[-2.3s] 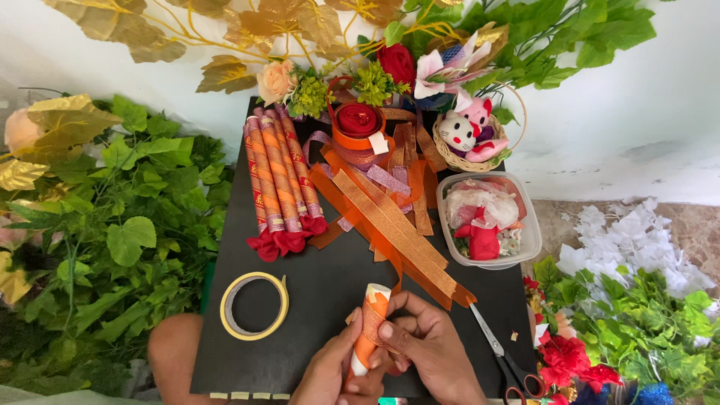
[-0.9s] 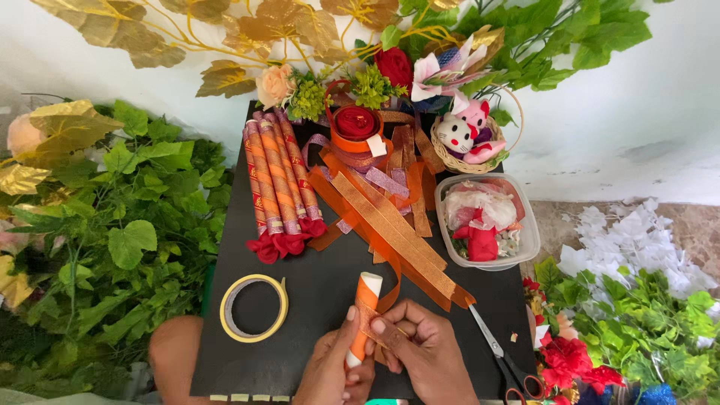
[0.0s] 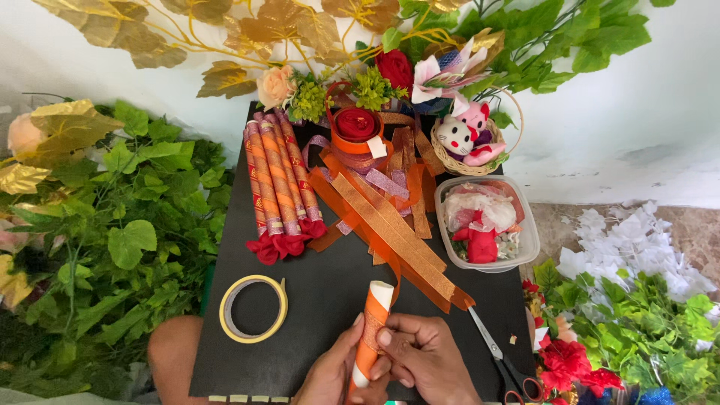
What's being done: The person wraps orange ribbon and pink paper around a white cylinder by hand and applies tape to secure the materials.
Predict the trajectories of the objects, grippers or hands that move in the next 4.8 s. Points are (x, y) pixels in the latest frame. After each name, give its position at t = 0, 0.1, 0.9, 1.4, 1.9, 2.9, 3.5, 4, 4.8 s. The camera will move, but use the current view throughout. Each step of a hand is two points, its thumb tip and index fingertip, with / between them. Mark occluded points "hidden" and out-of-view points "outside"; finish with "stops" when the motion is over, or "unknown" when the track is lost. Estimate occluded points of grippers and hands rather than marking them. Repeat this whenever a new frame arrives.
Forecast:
white cylinder wrapped in orange ribbon: (368, 343) (368, 342) (358, 333) (356, 331) (363, 332) (369, 324) (364, 321) (369, 322) (373, 320)
left hand: (363, 318)/(375, 374) (361, 315)/(375, 374) (352, 307)/(360, 358) (347, 309)/(359, 361) (352, 307)/(362, 366) (360, 308)/(372, 356) (351, 299)/(370, 348) (360, 304)/(372, 355) (366, 307)/(373, 353)
right hand: (377, 336)/(371, 347) (378, 331)/(367, 341) (371, 322)/(374, 338) (371, 326)/(374, 342) (375, 327)/(362, 316) (378, 317)/(369, 313) (375, 315)/(381, 336) (378, 323)/(370, 318) (379, 313)/(367, 321)

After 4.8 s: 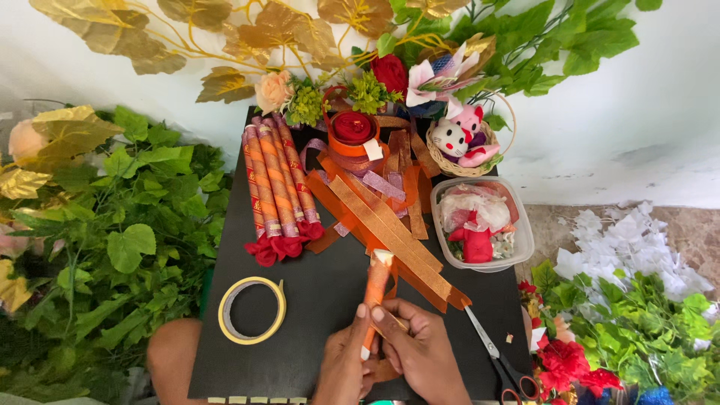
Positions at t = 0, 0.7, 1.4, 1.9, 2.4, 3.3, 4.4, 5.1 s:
left hand: (363, 306)/(371, 351) (354, 300)/(363, 352) (369, 304)/(382, 359) (364, 305)/(367, 352) (356, 303)/(366, 353) (362, 304)/(383, 361) (354, 305)/(366, 354) (361, 299)/(384, 357)
right hand: (376, 311)/(364, 320) (374, 315)/(377, 336) (384, 320)/(369, 324) (377, 312)/(367, 319) (377, 316)/(382, 333) (382, 321)/(366, 318) (375, 321)/(378, 338) (382, 314)/(367, 327)

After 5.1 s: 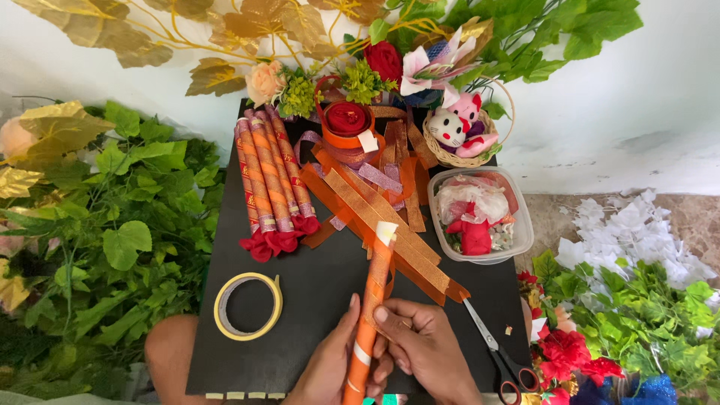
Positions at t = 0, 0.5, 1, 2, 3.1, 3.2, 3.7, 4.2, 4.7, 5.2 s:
white cylinder wrapped in orange ribbon: (370, 312) (369, 302) (361, 305) (369, 313) (353, 315) (352, 316) (352, 313) (352, 312) stops
glittery copper ribbon strip: (372, 307) (376, 305) (366, 307) (373, 312) (357, 325) (358, 325) (363, 325) stops
left hand: (357, 295)/(380, 353) (357, 301)/(370, 343) (348, 297)/(362, 343) (370, 299)/(377, 292) (352, 279)/(366, 298) (352, 278)/(366, 298) (344, 282)/(370, 291) (362, 288)/(350, 317) (351, 288)/(346, 317) (344, 291)/(356, 303)
right hand: (377, 310)/(362, 324) (371, 303)/(359, 313) (367, 311)/(376, 328) (373, 319)/(359, 328) (365, 328)/(369, 347) (364, 328)/(368, 346) (365, 332)/(370, 339) (363, 325)/(371, 339) (365, 326)/(375, 342) (372, 328)/(381, 341)

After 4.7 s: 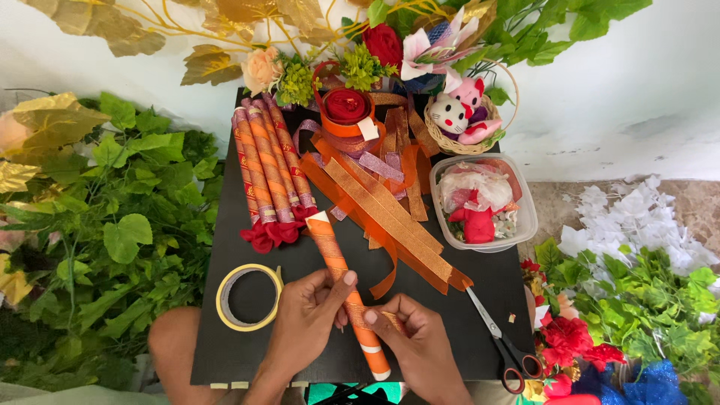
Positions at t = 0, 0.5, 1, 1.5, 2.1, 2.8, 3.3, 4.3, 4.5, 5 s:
glittery copper ribbon strip: (368, 313) (366, 313) (373, 308) (380, 311) (380, 310) (381, 305) (379, 306) (373, 315) (370, 308) (362, 306)
left hand: (353, 276)/(348, 305) (346, 279)/(358, 291) (340, 279)/(359, 280) (355, 285)/(359, 301) (344, 292)/(355, 297) (337, 283)/(351, 276) (356, 287)/(361, 300) (356, 306)/(367, 308) (362, 298)/(364, 290) (359, 302)/(369, 303)
right hand: (367, 314)/(377, 330) (374, 316)/(384, 328) (373, 309)/(375, 317) (370, 315)/(377, 318) (377, 309)/(383, 324) (385, 308)/(390, 322) (384, 310)/(399, 325) (389, 316)/(401, 332) (388, 316)/(408, 334) (384, 316)/(396, 326)

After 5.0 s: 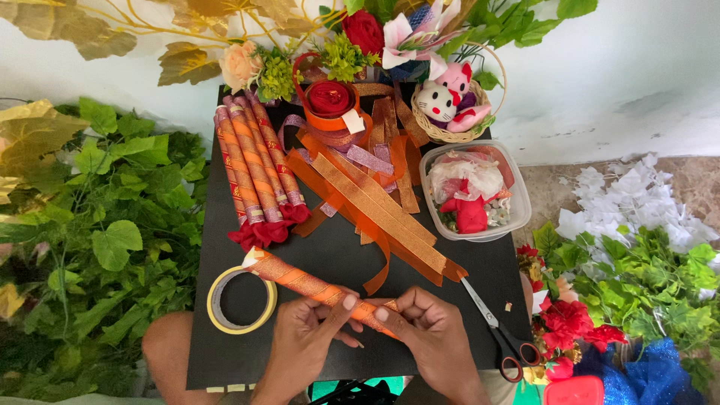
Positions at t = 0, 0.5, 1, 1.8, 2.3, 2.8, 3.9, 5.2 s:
white cylinder wrapped in orange ribbon: (328, 295) (322, 301) (320, 302) (312, 322) (317, 315) (312, 351) (258, 345) (273, 355)
glittery copper ribbon strip: (354, 304) (337, 305) (325, 303) (312, 322) (317, 315) (340, 346) hidden (295, 340)
small piece of masking tape: hidden hidden hidden hidden hidden hidden (373, 389) (337, 335)
left hand: (351, 300)/(362, 300) (347, 306)/(357, 301) (345, 309)/(357, 304) (340, 335)/(351, 317) (366, 376)/(341, 386) (371, 361)/(339, 369) (303, 310)/(291, 350) (326, 322)/(295, 360)
right hand: (378, 313)/(390, 322) (378, 310)/(383, 319) (379, 308)/(372, 312) (372, 324)/(364, 340) (373, 331)/(368, 322) (364, 361)/(351, 342) (357, 382)/(347, 379) (342, 339)/(339, 337)

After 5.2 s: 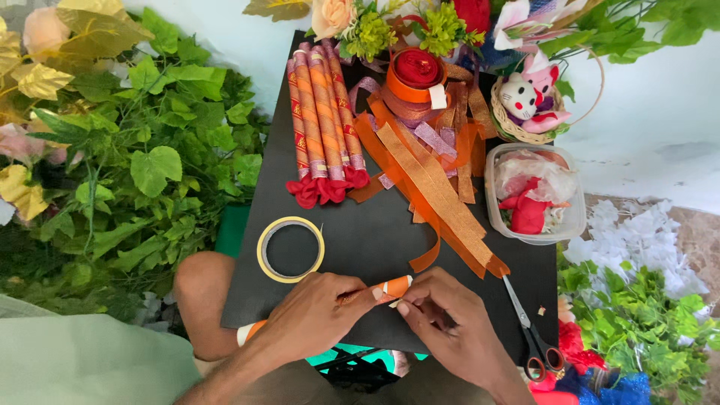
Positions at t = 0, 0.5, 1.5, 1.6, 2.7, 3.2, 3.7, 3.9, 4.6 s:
white cylinder wrapped in orange ribbon: (326, 309) (331, 308) (331, 309) (332, 309) (347, 316) (354, 305) (361, 316) (368, 317) (361, 318)
small piece of masking tape: (396, 303) (386, 300) (380, 296) (382, 295) (409, 314) (410, 310) (424, 312) (425, 316) (416, 307)
left hand: (383, 289)/(347, 319) (382, 292)/(339, 316) (381, 290)/(341, 317) (385, 290)/(344, 319) (400, 380)/(387, 331) unknown
right hand: (401, 307)/(398, 305) (395, 305)/(390, 304) (391, 304)/(387, 291) (392, 303)/(385, 287) (409, 324)/(400, 307) (411, 319)/(404, 302) (426, 328)/(415, 303) (433, 330)/(418, 306) (415, 313)/(400, 307)

